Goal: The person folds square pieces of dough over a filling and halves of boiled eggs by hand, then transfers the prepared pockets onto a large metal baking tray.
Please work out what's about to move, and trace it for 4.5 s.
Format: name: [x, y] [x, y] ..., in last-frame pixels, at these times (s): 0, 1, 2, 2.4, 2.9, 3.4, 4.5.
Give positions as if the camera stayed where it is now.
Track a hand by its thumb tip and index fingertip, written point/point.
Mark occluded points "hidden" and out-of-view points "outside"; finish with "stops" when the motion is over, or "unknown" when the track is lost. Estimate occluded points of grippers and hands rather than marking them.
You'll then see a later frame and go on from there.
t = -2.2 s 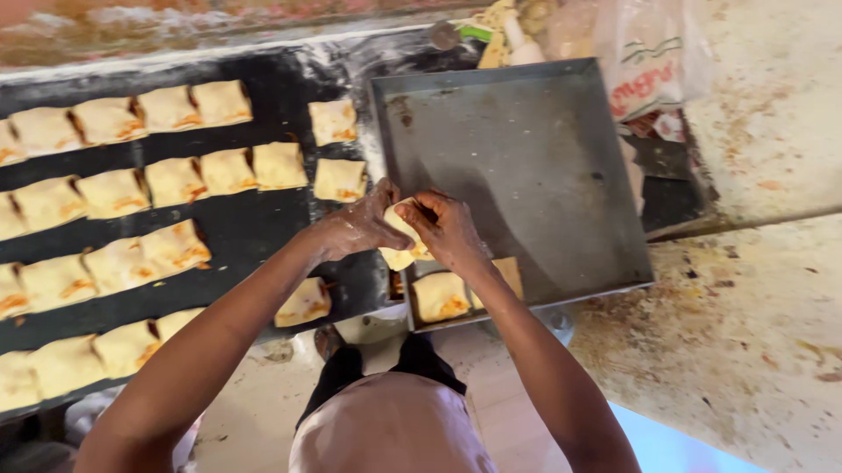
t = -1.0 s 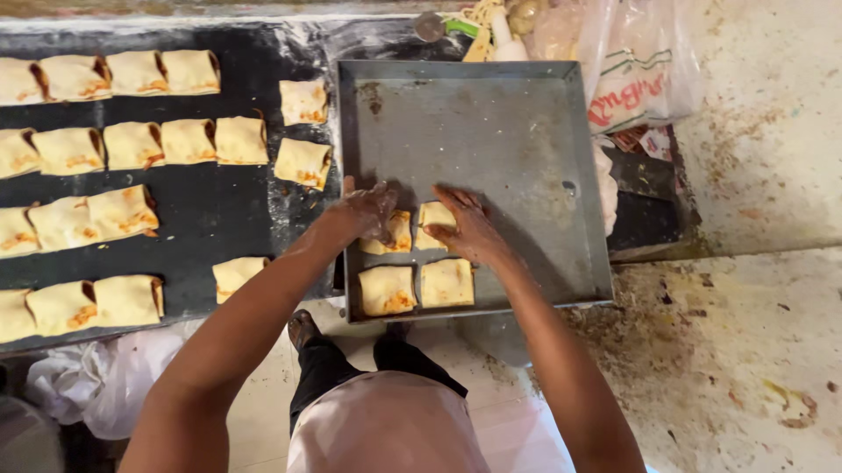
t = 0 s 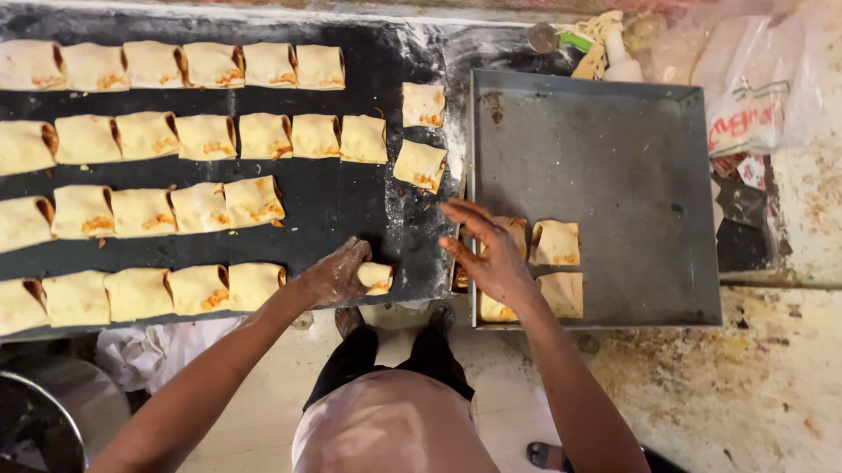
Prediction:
filled dough pocket: [372, 277] [619, 301] [609, 304] stops
filled dough pocket: [257, 285] [257, 285] [257, 295] [279, 287] [504, 284] [685, 303] [674, 308]
left hand: [365, 289]/[363, 255] [624, 310]/[598, 267] [256, 308]/[257, 255] [282, 302]/[276, 270] [512, 298]/[506, 252] [670, 317]/[665, 270] [442, 289]/[436, 264]
right hand: [440, 243]/[439, 207] [633, 304]/[631, 277] [457, 241]/[452, 197] [379, 284]/[374, 246] [505, 257]/[515, 278] [700, 309]/[715, 281] [586, 291]/[583, 243]

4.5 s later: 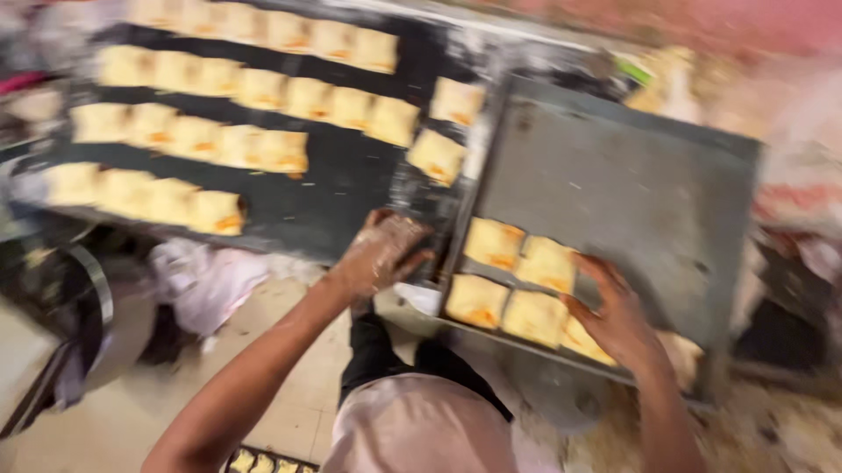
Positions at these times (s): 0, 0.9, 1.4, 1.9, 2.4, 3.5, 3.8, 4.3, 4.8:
filled dough pocket: [216, 213] [237, 205] [480, 269] [643, 306] [662, 305] [665, 299] stops
filled dough pocket: [457, 101] [457, 101] [457, 101] [457, 101] [457, 101] [519, 214] [583, 272] [603, 293] [599, 276]
left hand: [424, 257]/[425, 232] [232, 220]/[228, 190] [495, 281]/[498, 241] [679, 317]/[656, 284] [514, 149]/[523, 133] [541, 222]/[548, 198] [595, 284]/[593, 264] [602, 306]/[632, 272] [472, 155]/[478, 135]
right hand: [563, 298]/[575, 251] [375, 224]/[388, 184] [498, 239]/[504, 261] [689, 324]/[711, 292] [695, 299]/[722, 272] [553, 209]/[553, 200] [627, 270]/[623, 261] [707, 336]/[706, 322] [632, 266]/[637, 250]

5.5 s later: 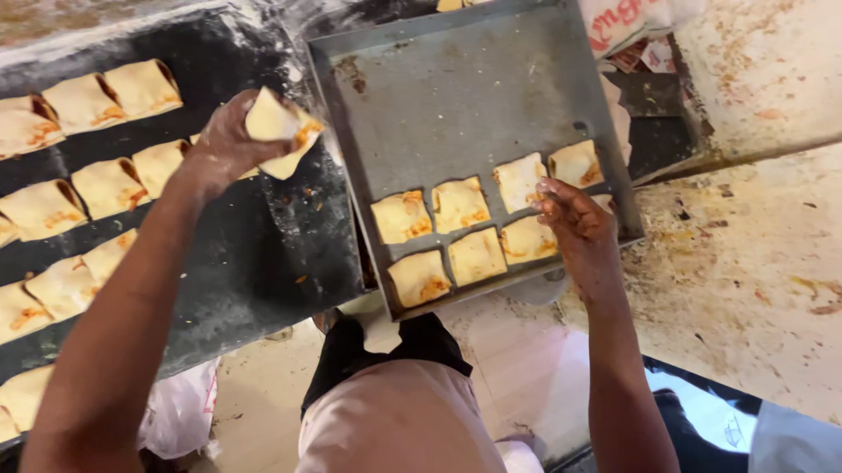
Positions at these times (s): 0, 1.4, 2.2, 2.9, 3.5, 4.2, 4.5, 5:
filled dough pocket: [282, 131] [397, 172] [397, 172] [420, 165] [434, 158] stops
filled dough pocket: [112, 255] [141, 272] [377, 191] [370, 174] stops
filled dough pocket: [26, 394] [26, 394] [26, 394] [26, 394] [48, 418] [190, 284] [310, 227] [375, 107]
left hand: [305, 154]/[290, 115] [147, 288]/[129, 245] [386, 200]/[374, 151] [355, 182]/[327, 127] [62, 421]/[37, 379] [211, 294]/[211, 272] [325, 231]/[336, 206] [382, 120]/[373, 75]
right hand: [542, 207]/[541, 181] [314, 221]/[309, 195] [391, 156]/[399, 149] [415, 170]/[409, 129] [277, 215]/[270, 182] [201, 266]/[202, 235] [305, 181]/[323, 192] [461, 105]/[459, 95]

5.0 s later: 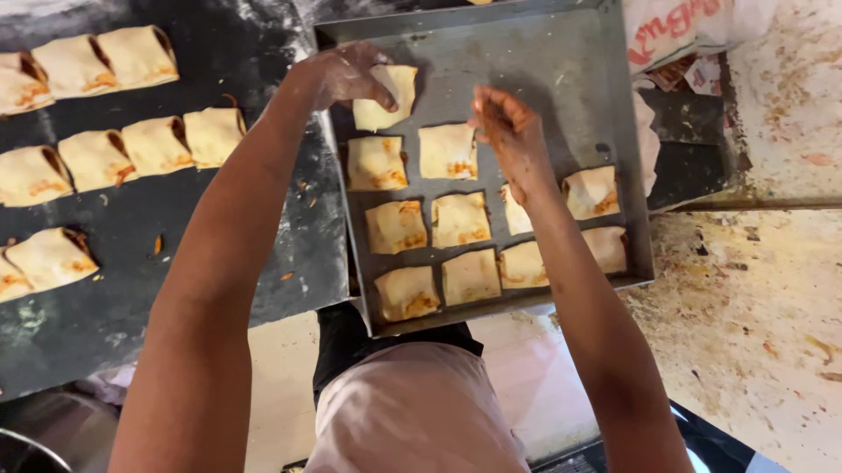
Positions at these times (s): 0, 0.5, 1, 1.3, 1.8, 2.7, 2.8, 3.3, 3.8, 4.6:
filled dough pocket: [385, 97] [381, 116] [384, 102] [365, 78] [354, 82] stops
left hand: [392, 112]/[388, 61] [378, 167]/[375, 117] [392, 116]/[378, 57] [372, 102]/[362, 48] [388, 188]/[382, 125] [394, 242]/[386, 181] [403, 241]/[400, 181] [526, 219]/[522, 169] [536, 228]/[520, 180] [586, 210]/[583, 158]
right hand: [477, 106]/[477, 94] [468, 228]/[467, 201] [437, 170]/[439, 112] [442, 163]/[439, 116] [458, 241]/[447, 200] [517, 225]/[513, 167] [525, 223]/[528, 156] [566, 226]/[579, 204] [553, 212]/[553, 200] [665, 228]/[664, 219]

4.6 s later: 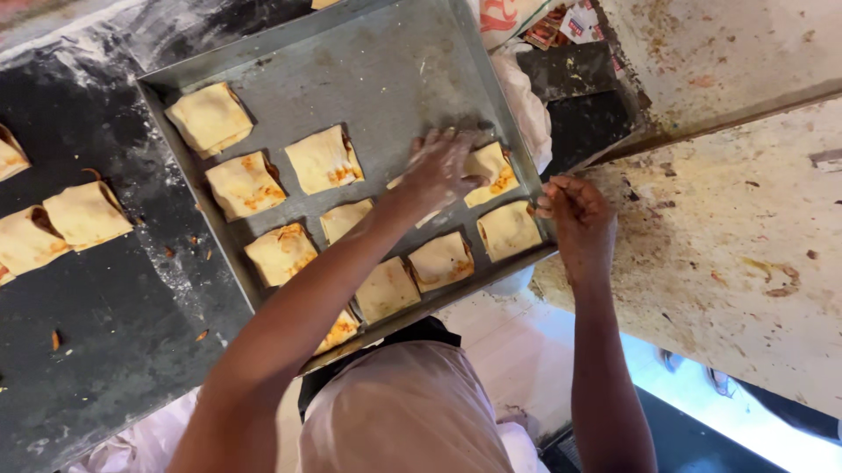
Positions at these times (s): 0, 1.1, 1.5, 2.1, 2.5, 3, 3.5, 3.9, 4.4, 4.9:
filled dough pocket: [488, 173] [459, 163] stops
filled dough pocket: [29, 240] [29, 240] [29, 240] [29, 240] [69, 243] [37, 306] [277, 230] [296, 98] [254, 88] [254, 88]
filled dough pocket: [87, 214] [87, 214] [87, 214] [87, 214] [87, 214] [87, 214] [87, 214] [87, 214] [114, 228] [129, 226]
left hand: [481, 188]/[467, 136] [327, 343]/[314, 299] [321, 342]/[305, 298] [17, 305]/outside [70, 261]/[39, 215] [26, 319]/[4, 281] [279, 233]/[252, 182] [303, 104]/[274, 70] [108, 200]/[88, 180] [114, 242]/[91, 206]
right hand: [551, 189]/[550, 180] [350, 293]/[331, 256] [224, 328]/[200, 288] [32, 412]/[24, 363] [98, 405]/[100, 352] [48, 308]/[71, 262] [241, 186]/[266, 200] [286, 65]/[310, 86] [268, 95]/[273, 69] [142, 217]/[140, 192]

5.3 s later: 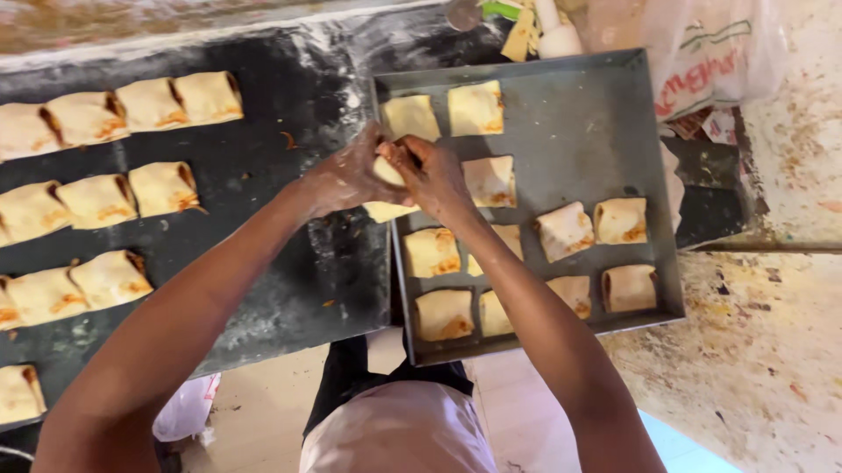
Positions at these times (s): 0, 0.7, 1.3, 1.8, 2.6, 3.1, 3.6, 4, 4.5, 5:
filled dough pocket: [389, 188] [525, 110] [520, 86] stops
filled dough pocket: hidden hidden hidden hidden [127, 201] [501, 166] [532, 140] [509, 150] stops
filled dough pocket: [18, 393] [18, 393] [18, 393] [18, 393] [18, 393] [18, 393] [18, 393] [18, 393] [52, 389] [172, 316]
left hand: [412, 203]/[390, 149] [535, 107]/[515, 81] [80, 242]/[62, 227] unknown
right hand: [390, 152]/[397, 155] [544, 96]/[548, 95] [319, 177]/[312, 157] [161, 251]/[147, 229] [122, 189]/[138, 174] [518, 167]/[516, 152] [545, 146]/[565, 101] [377, 204]/[366, 166] [162, 291]/[138, 248] [167, 302]/[167, 257]

